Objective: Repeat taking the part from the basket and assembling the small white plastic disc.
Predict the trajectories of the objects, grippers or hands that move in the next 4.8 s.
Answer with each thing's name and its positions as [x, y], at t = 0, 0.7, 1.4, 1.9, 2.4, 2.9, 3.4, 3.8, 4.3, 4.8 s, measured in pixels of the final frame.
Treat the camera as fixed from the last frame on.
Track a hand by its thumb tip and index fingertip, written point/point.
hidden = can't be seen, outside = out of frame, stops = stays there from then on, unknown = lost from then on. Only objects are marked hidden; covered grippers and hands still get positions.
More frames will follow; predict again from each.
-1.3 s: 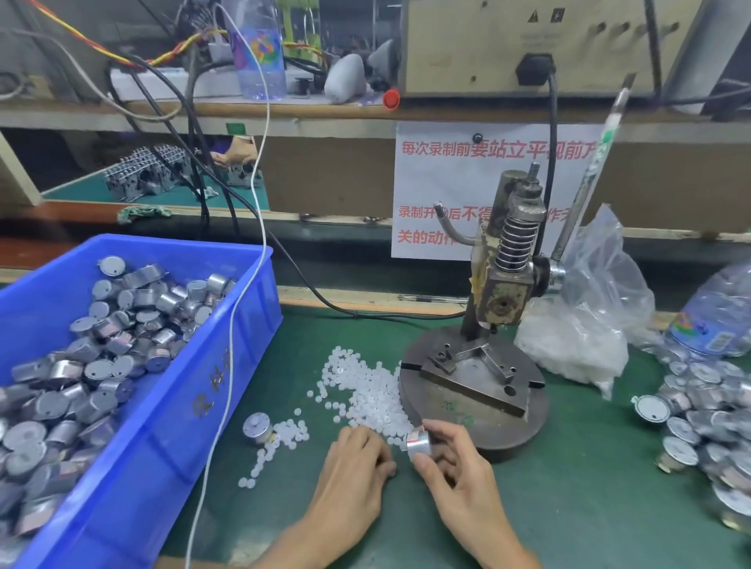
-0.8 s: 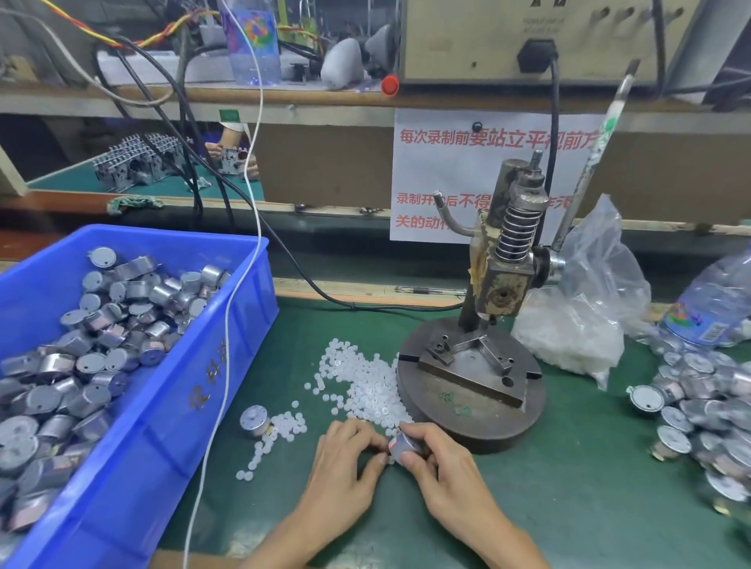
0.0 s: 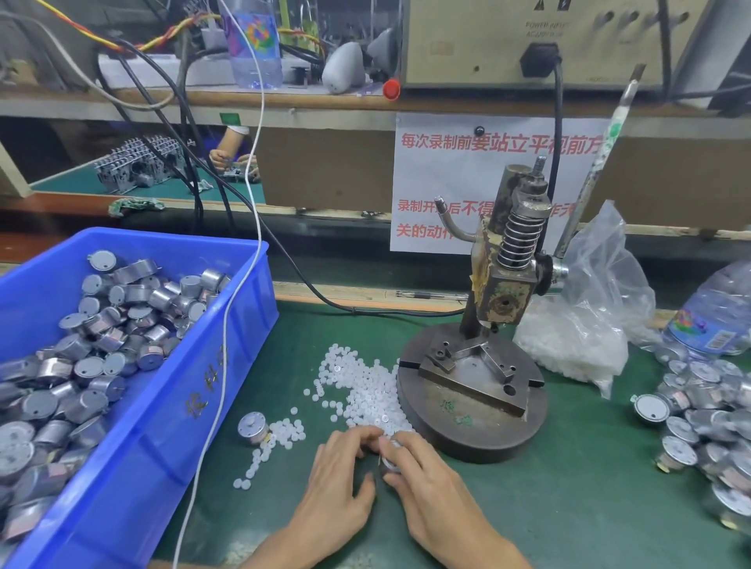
small silver cylindrical motor: [390, 459] [389, 461] [413, 447] [472, 365] [478, 357] [477, 357] [477, 357] [477, 358] [476, 357] [479, 369]
metal press lever with green and white tape: [598, 162] [598, 162] [598, 162] [598, 162] [598, 162] [682, 207] [681, 262] [680, 225] [617, 156] [614, 160]
left hand: [371, 474]/[389, 440] [373, 477]/[399, 442] [413, 459]/[420, 417] [482, 376]/[471, 348] [494, 366]/[477, 345] [493, 365]/[476, 345] [491, 366]/[474, 347] [491, 366]/[475, 347] [492, 364]/[475, 344] [495, 379]/[480, 358]
right hand: [386, 490]/[375, 446] [376, 493]/[374, 453] [414, 428]/[401, 431] [515, 380]/[506, 372] [633, 163]/[648, 129] [647, 203]/[646, 210] [643, 266]/[654, 254] [639, 234]/[642, 226] [620, 142]/[598, 144] [609, 272]/[612, 247]

